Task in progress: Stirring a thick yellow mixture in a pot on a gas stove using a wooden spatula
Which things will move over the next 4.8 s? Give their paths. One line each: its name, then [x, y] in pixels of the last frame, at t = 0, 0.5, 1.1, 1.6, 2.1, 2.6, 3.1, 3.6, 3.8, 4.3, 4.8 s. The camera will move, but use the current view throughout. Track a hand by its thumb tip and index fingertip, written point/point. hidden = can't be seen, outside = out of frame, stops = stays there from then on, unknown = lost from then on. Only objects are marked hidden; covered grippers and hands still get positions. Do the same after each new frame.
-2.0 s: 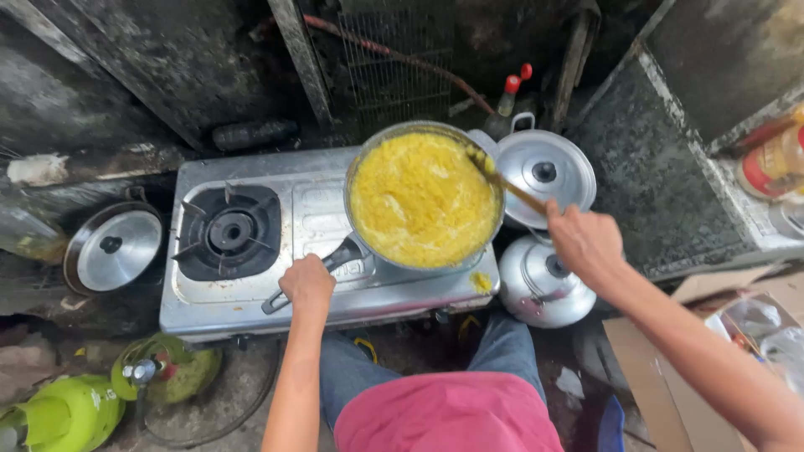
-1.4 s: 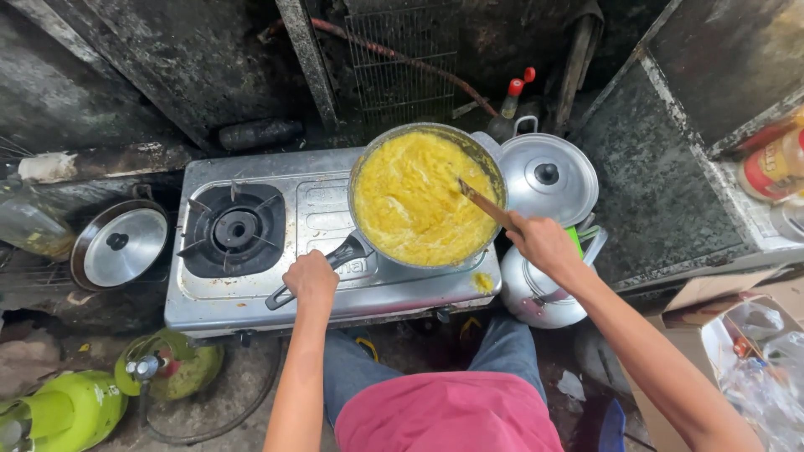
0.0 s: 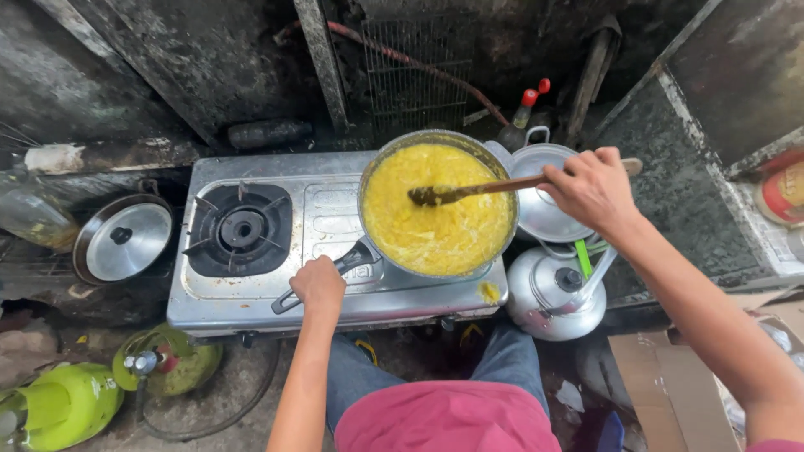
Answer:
wooden spatula: [521, 183] [539, 170] [535, 198] [560, 202] [513, 250] [501, 233] [568, 219] [506, 250] [487, 252] [488, 236] [542, 236]
right hand: [542, 182]/[553, 176] [532, 174]/[539, 172] [549, 201]/[555, 187] [568, 205]/[584, 203] [518, 262]/[532, 254] [527, 237]/[538, 258] [596, 229]/[603, 209] [517, 262]/[529, 255] [491, 261]/[504, 260] [521, 244]/[521, 261] [575, 247]/[568, 246]

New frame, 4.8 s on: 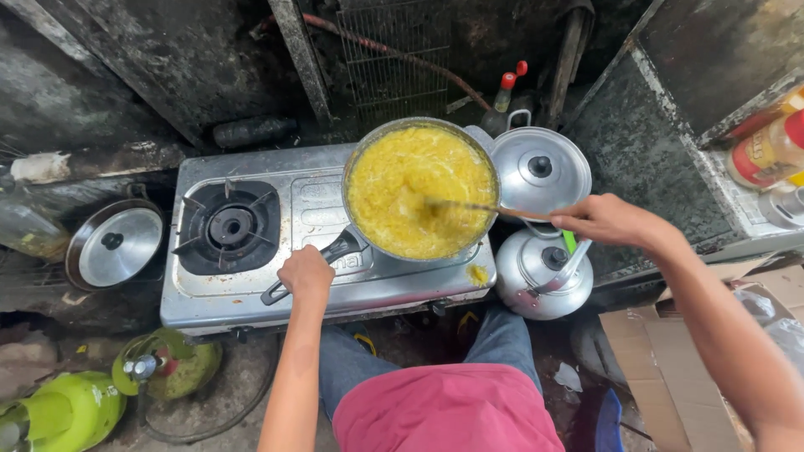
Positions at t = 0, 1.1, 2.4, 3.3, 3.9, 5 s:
wooden spatula: [521, 213] [453, 236] [470, 251] [472, 225] [468, 263] [459, 226]
right hand: [553, 221]/[547, 222] [469, 243]/[464, 235] [484, 258]/[475, 258] [497, 247]/[484, 240] [490, 278]/[480, 272] [486, 250]/[475, 242]

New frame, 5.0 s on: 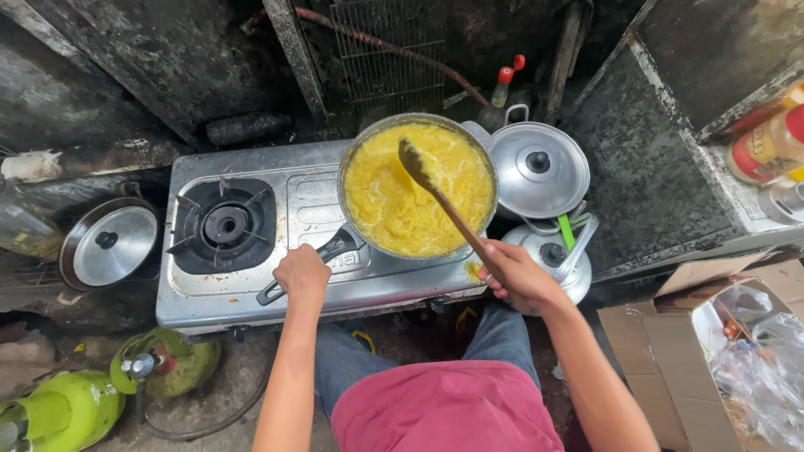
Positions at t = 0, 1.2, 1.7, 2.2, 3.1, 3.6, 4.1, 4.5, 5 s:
wooden spatula: [459, 222] [492, 216] [511, 191] [498, 108] [470, 72] [408, 128] [397, 139] [396, 125] [388, 131]
right hand: [486, 247]/[475, 238] [540, 245]/[530, 231] [560, 221]/[544, 200] [529, 106]/[510, 103] [496, 67]/[469, 65] [421, 117]/[412, 113] [406, 123]/[401, 125] [397, 103]/[401, 104] [388, 116]/[393, 121]

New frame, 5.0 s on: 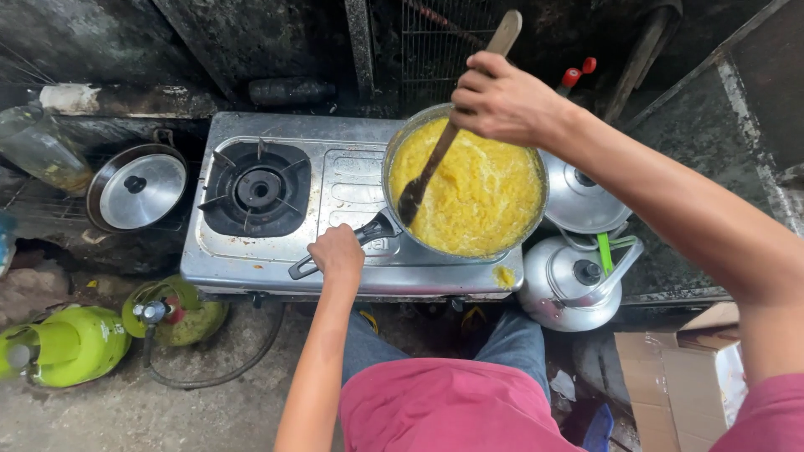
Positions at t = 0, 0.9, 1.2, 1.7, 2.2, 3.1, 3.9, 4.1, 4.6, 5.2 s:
wooden spatula: [456, 122] [633, 192] [569, 202] [549, 212] [616, 193] [570, 216] [532, 224] [529, 228] [551, 231] [535, 218]
right hand: [459, 106]/[464, 111] [640, 195]/[661, 190] [566, 207]/[578, 204] [557, 220]/[571, 210] [614, 198]/[636, 194] [575, 221]/[588, 215] [523, 230]/[537, 227] [519, 234]/[533, 227] [564, 243]/[575, 235] [538, 226]/[551, 224]

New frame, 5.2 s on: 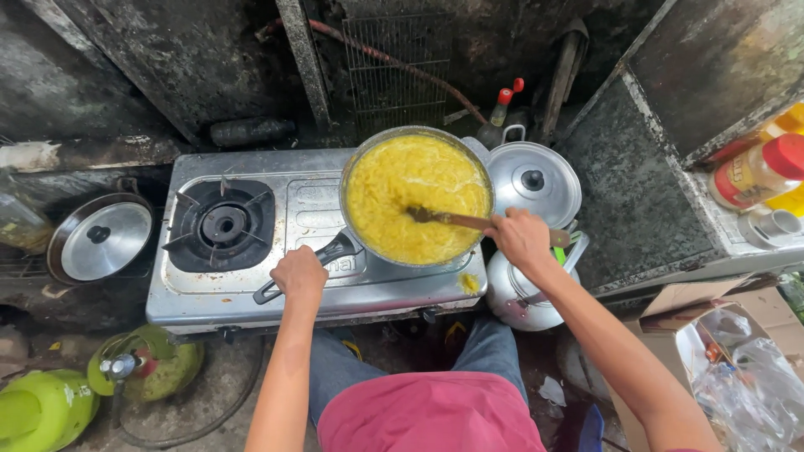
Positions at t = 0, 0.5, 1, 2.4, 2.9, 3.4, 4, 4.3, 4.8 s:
wooden spatula: [485, 223] [540, 196] [508, 199] [494, 230] [458, 211] [492, 203] [474, 249] [557, 232] [474, 239]
right hand: [489, 231]/[500, 228] [543, 203]/[553, 194] [505, 204]/[516, 203] [485, 243]/[496, 231] [468, 221]/[475, 225] [515, 216]/[520, 243] [485, 260]/[489, 249] [555, 240]/[572, 228] [466, 244]/[473, 243]

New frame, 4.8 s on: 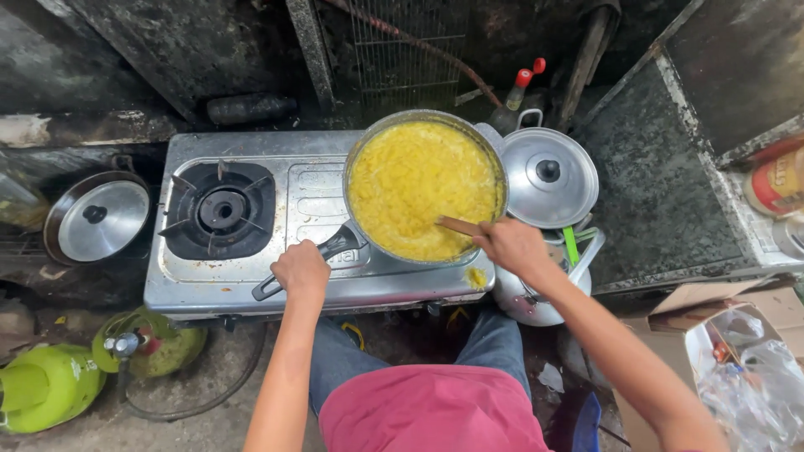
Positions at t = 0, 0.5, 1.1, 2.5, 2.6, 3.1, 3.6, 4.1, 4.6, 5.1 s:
wooden spatula: [485, 234] [475, 213] [498, 210] [500, 181] [517, 178] [556, 190] [479, 238] [461, 234] [485, 231] [549, 240]
right hand: [476, 239]/[484, 238] [480, 224]/[487, 218] [524, 226]/[523, 248] [517, 189]/[520, 184] [538, 181]/[540, 177] [547, 199]/[566, 192] [472, 243]/[480, 239] [482, 243]/[485, 246] [504, 235]/[502, 245] [550, 245]/[553, 238]

